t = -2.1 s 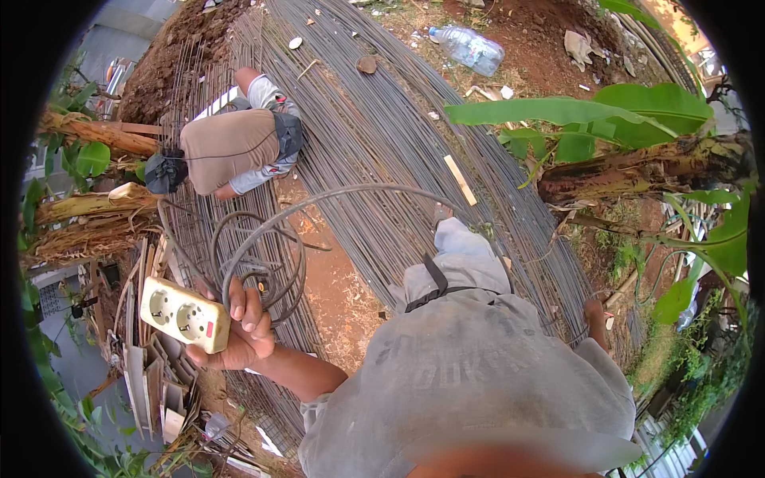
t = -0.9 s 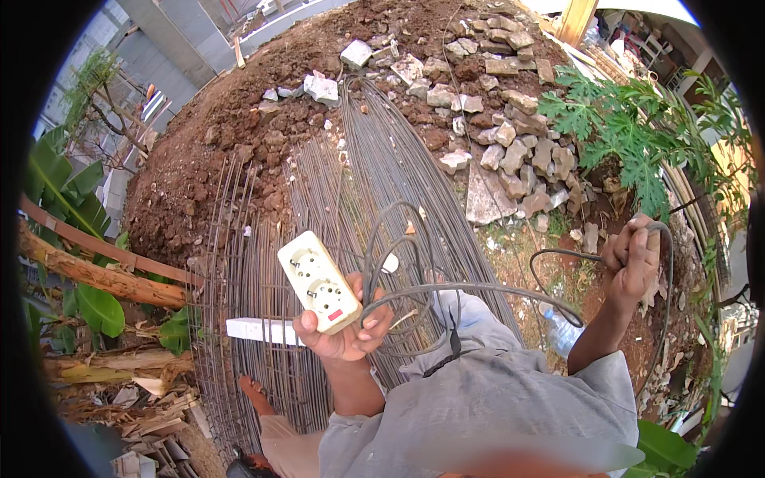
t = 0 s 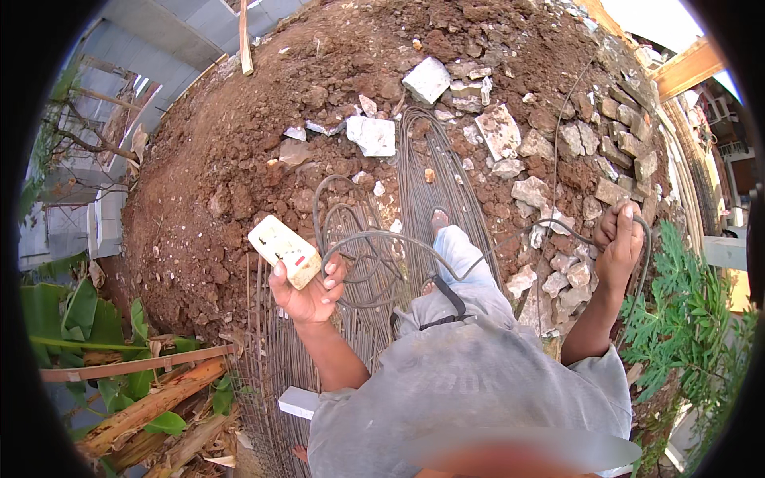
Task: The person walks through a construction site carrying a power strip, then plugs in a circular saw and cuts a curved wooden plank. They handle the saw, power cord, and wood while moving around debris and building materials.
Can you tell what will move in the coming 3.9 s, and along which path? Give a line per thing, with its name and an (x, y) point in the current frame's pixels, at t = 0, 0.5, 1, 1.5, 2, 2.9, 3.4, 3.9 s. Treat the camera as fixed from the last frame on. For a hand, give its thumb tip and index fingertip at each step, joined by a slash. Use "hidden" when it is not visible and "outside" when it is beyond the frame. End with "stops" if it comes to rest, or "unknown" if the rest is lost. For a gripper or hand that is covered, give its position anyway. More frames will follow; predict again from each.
cream power strip with grey cord: (285, 250) (245, 13) outside outside outside hidden hidden hidden
left hand: (271, 264)/(316, 243) (223, 56)/(252, 45) outside unknown
right hand: (626, 206)/(613, 214) outside outside outside outside outside outside outside

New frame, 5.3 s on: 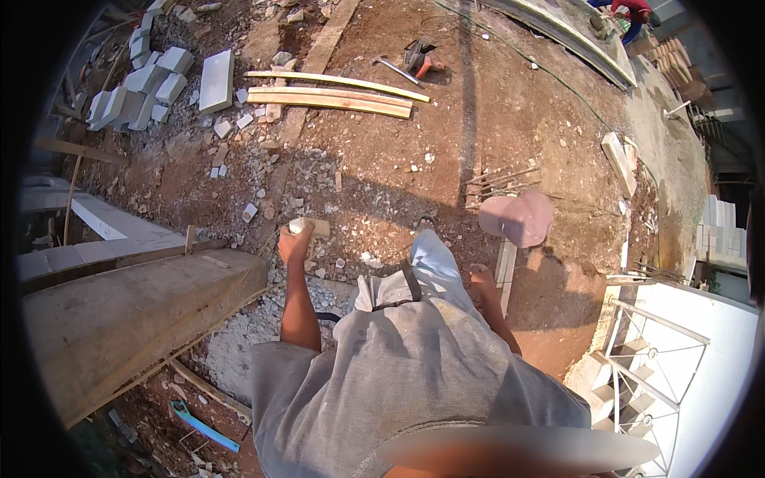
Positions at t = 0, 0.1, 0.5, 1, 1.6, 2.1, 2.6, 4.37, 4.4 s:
cream power strip with grey cord: (298, 226) (293, 223) (334, 189) (344, 151) (338, 131) stops
red and grey circular saw: (418, 61) (418, 61) (418, 61) (418, 61) (408, 68) (409, 76) stops
white plug on black cord: hidden hidden (474, 42) (474, 42) (474, 42) (472, 72) stops
left hand: (312, 225)/(294, 228) (311, 217)/(288, 222) (347, 174)/(326, 178) (356, 135)/(334, 150) (394, 67)/(389, 83) (411, 67)/(399, 75) (400, 88)/(407, 99) (354, 137)/(358, 154) (347, 141)/(352, 159)
right hand: (468, 266)/(467, 270) (452, 207)/(454, 206) (461, 115)/(463, 118) (512, 114)/(514, 123) (468, 52)/(473, 55) (466, 84)/(467, 86) (412, 72)/(412, 81) (447, 83)/(449, 86) (432, 80)/(434, 84)

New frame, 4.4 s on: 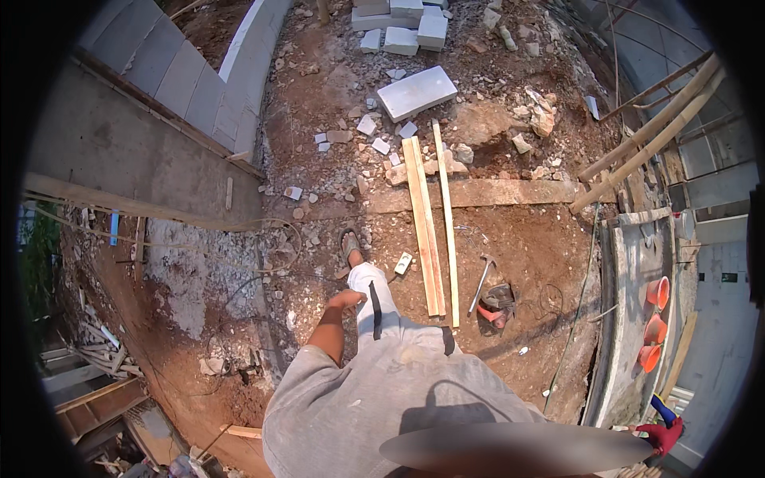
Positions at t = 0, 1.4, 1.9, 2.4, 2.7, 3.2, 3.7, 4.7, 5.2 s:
left hand: (367, 299)/(357, 305) (257, 64)/(265, 75) (247, 4)/(248, 11) outside outside outside outside outside outside
right hand: (477, 344)/(476, 345) (302, 13)/(307, 17) outside outside outside outside outside outside outside

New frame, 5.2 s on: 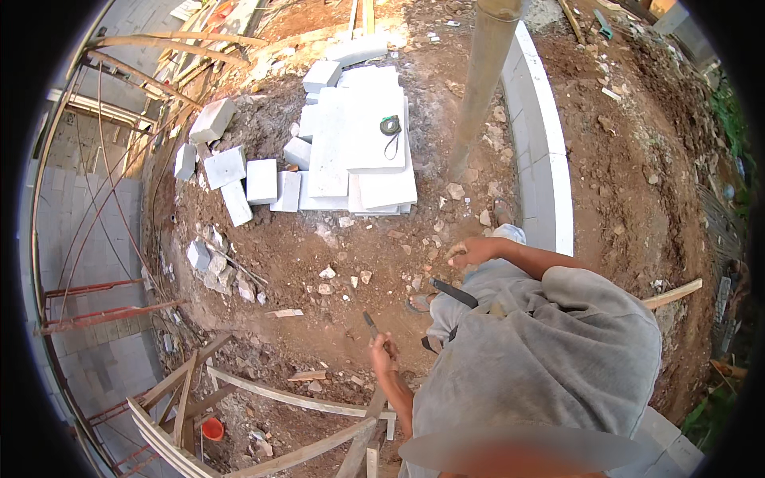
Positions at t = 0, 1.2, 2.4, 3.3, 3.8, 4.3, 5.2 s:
long-handled metal pincers: (372, 326) (494, 17) outside outside outside stops
left hand: (383, 332)/(381, 340) outside/(400, 4) outside outside outside stops
right hand: (451, 263)/(451, 256) (495, 19)/(499, 22) outside outside stops

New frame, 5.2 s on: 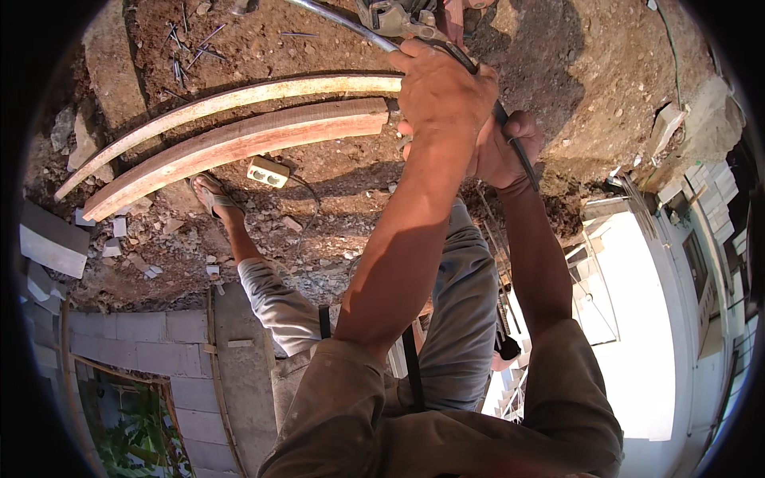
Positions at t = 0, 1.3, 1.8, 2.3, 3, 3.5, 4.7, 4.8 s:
red and grey circular saw: (418, 14) outside outside outside outside (420, 11) stops
long-handled metal pincers: (478, 96) (451, 180) (551, 41) (503, 61) (504, 64) (459, 137) (456, 111) (466, 114)
left hand: (477, 59)/(468, 55) (416, 28)/(419, 35) (396, 30)/(417, 27) outside/(368, 19) outside/(411, 14) (372, 32)/(387, 49) (470, 53)/(458, 80) (457, 39)/(479, 56)
right hand: (514, 131)/(447, 95) (456, 216)/(422, 187) (548, 73)/(537, 60) (497, 81)/(496, 84) (497, 86)/(495, 88) (468, 174)/(457, 156) (512, 169)/(459, 144) (526, 160)/(483, 140)

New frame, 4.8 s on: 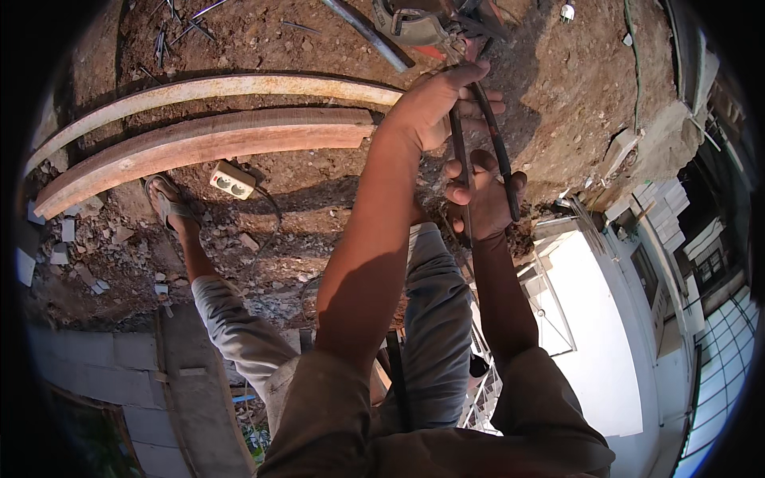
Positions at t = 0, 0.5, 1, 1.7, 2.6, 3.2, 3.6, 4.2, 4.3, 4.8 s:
red and grey circular saw: (438, 24) (438, 24) (438, 24) (438, 24) (438, 24) (438, 24) (438, 24) (438, 24) (442, 0) outside
long-handled metal pincers: (476, 131) (468, 110) (469, 125) (465, 134) (467, 129) (466, 132) (462, 132) (509, 176) (516, 140) (517, 110)
left hand: (486, 58)/(489, 77) (478, 58)/(488, 74) (478, 70)/(491, 92) (483, 88)/(472, 108) (483, 77)/(473, 96) (483, 81)/(473, 95) (480, 84)/(458, 100) (338, 36)/(356, 59) (354, 40)/(377, 47) (353, 32)/(372, 28)
right hand: (526, 179)/(494, 158) (435, 198)/(508, 130) (529, 173)/(449, 153) (499, 215)/(443, 163) (480, 211)/(464, 181) (489, 193)/(478, 146) (498, 189)/(458, 170) (528, 202)/(505, 186) (523, 155)/(540, 153) (531, 20)/(535, 21)

